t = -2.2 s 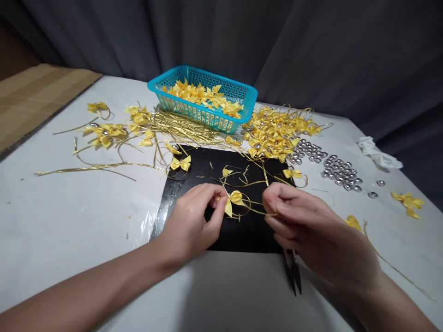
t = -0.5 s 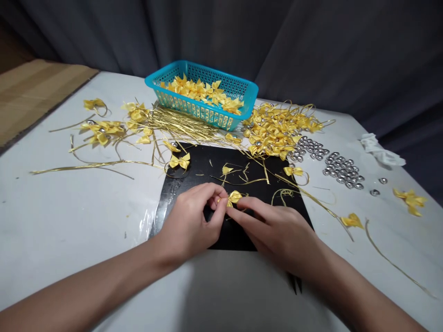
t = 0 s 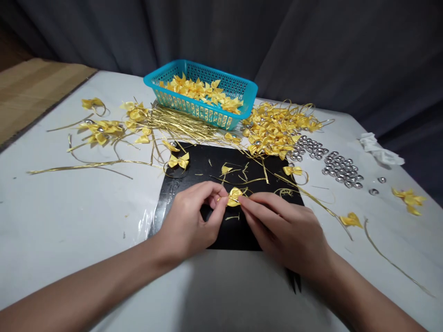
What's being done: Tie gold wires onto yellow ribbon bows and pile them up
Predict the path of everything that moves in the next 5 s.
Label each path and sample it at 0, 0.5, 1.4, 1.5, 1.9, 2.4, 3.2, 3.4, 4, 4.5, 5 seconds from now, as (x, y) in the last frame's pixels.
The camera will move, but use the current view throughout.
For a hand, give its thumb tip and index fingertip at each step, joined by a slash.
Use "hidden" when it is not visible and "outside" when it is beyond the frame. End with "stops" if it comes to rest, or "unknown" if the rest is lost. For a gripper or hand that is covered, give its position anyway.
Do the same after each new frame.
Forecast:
yellow ribbon bow: (234, 196) (237, 206) (237, 202) (237, 202) (242, 205) (240, 205) (243, 203) (243, 205) (244, 229) (244, 225) (246, 228)
gold wire strand: (244, 193) (247, 206) (246, 201) (246, 202) (253, 202) (254, 202) (252, 199) (251, 198) (253, 229) (250, 234) (255, 234)
left hand: (223, 198)/(226, 204) (226, 204)/(230, 209) (225, 200)/(228, 206) (225, 202)/(229, 207) (230, 214)/(240, 217) (228, 209)/(235, 212) (229, 213)/(238, 215) (231, 214)/(239, 214) (238, 223)/(236, 238) (234, 222)/(240, 231) (238, 222)/(237, 235)
right hand: (250, 208)/(239, 200) (252, 204)/(250, 211) (250, 214)/(242, 213) (250, 217)/(239, 214) (244, 220)/(245, 235) (249, 222)/(244, 225) (248, 217)/(241, 215) (246, 216)/(248, 210) (248, 207)/(251, 221) (243, 200)/(245, 211) (239, 213)/(246, 220)

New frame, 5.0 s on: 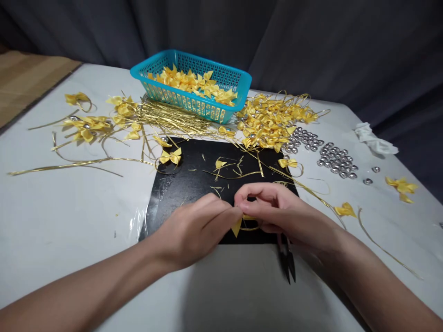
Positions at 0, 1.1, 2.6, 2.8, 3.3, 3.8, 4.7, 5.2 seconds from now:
yellow ribbon bow: (239, 222) (232, 201) (247, 218) (245, 222) (243, 213) (239, 209) (234, 203) (230, 199)
gold wire strand: (249, 228) (239, 209) (249, 224) (245, 214) (259, 194) (241, 218) (256, 208) (250, 209)
left hand: (231, 216)/(231, 229) (223, 199)/(228, 204) (235, 218)/(227, 234) (238, 220)/(232, 236) (231, 214)/(228, 226) (226, 211)/(232, 214) (226, 204)/(227, 206) (223, 200)/(223, 204)
right hand: (232, 207)/(240, 214) (245, 212)/(241, 212) (249, 207)/(256, 213) (252, 216)/(252, 227) (271, 178)/(274, 182) (246, 214)/(242, 210) (274, 212)/(276, 224) unknown

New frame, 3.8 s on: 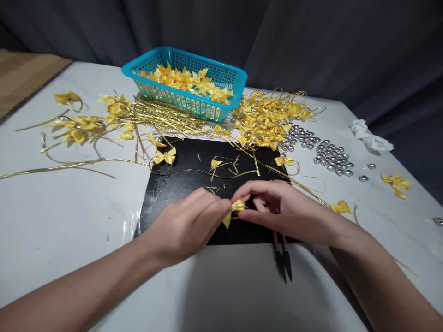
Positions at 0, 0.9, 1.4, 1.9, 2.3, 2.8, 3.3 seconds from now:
yellow ribbon bow: (234, 208) (229, 202) (225, 199) (224, 197) (227, 197) (230, 202) (233, 201)
gold wire strand: (236, 218) (250, 208) (245, 209) (239, 210) (236, 211) (232, 213) (238, 213)
left hand: (221, 212)/(227, 214) (220, 204)/(222, 206) (218, 200)/(218, 204) (216, 198)/(219, 201) (219, 196)/(220, 199) (219, 203)/(225, 200) (222, 204)/(224, 206)
right hand: (241, 214)/(237, 210) (267, 211)/(270, 223) unknown

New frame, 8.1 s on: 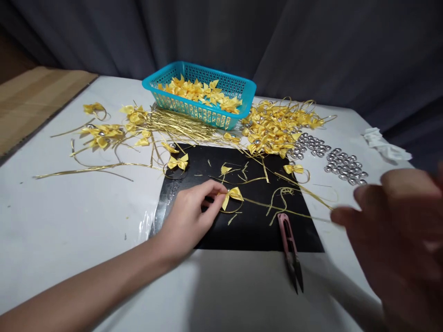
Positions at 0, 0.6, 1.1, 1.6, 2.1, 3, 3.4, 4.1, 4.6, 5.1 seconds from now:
yellow ribbon bow: (231, 196) (226, 191) (231, 195) (233, 195) (236, 194) (238, 195) (237, 194) (237, 192) (236, 202) (229, 204)
gold wire strand: (273, 207) (256, 205) (234, 207) (233, 205) (233, 207) (234, 207) (234, 205) (236, 204) (259, 192) (251, 210)
left hand: (225, 196)/(228, 198) (218, 193)/(214, 196) (223, 197)/(218, 200) (223, 199)/(222, 201) (225, 199)/(225, 199) (226, 200)/(229, 199) (225, 201)/(232, 200) (224, 201)/(230, 197) (223, 202)/(227, 205) (217, 204)/(218, 209)

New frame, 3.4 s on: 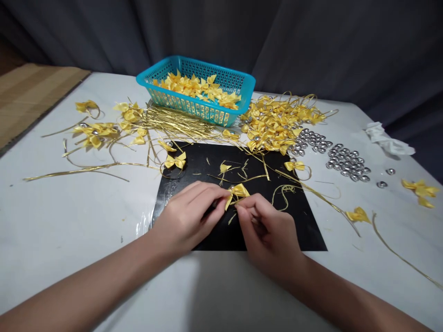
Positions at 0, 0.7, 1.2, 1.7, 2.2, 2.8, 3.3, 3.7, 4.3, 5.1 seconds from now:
yellow ribbon bow: (236, 193) (236, 191) (235, 201) (229, 204) (219, 180) (218, 178) (231, 183) (239, 200) (240, 206) (242, 200)
gold wire strand: (234, 204) (235, 203) (260, 191) (251, 209) (242, 192) (247, 188) (252, 215) (249, 212) (245, 213) (251, 229)
left hand: (224, 200)/(231, 200) (223, 200)/(229, 196) (222, 201)/(226, 205) (215, 204)/(217, 209) (212, 180)/(206, 185) (213, 181)/(204, 184) (227, 193)/(217, 190) (233, 205)/(224, 203) (238, 212)/(231, 211) (234, 207)/(233, 205)
right hand: (239, 211)/(238, 219) (239, 211)/(237, 217) (283, 189)/(278, 196) (271, 213)/(278, 223) (274, 203)/(253, 203) (272, 196)/(261, 197) (267, 202)/(264, 210) (268, 209)/(253, 207) (251, 214)/(244, 220) (273, 225)/(253, 216)

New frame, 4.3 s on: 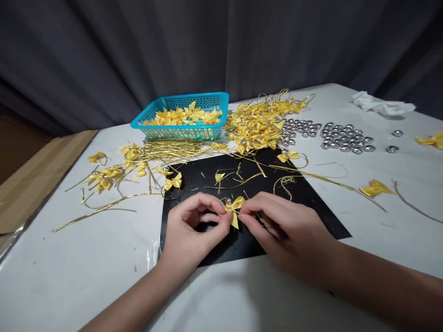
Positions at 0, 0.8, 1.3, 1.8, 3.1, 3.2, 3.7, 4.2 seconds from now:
gold wire strand: (242, 215) (245, 228) (235, 224) (239, 221) (242, 229) stops
left hand: (232, 215)/(224, 215) (228, 211)/(225, 209) (227, 209)/(225, 205) (229, 212)/(226, 204) (229, 217)/(231, 218) (228, 218)/(229, 217) (229, 218)/(230, 219) (230, 219)/(232, 220)
right hand: (246, 215)/(242, 222) (267, 220)/(242, 214) (245, 234)/(238, 247) (247, 219)/(245, 231) (247, 218)/(243, 229) (247, 219)/(245, 231) (249, 221)/(246, 230) (248, 223)/(246, 233)

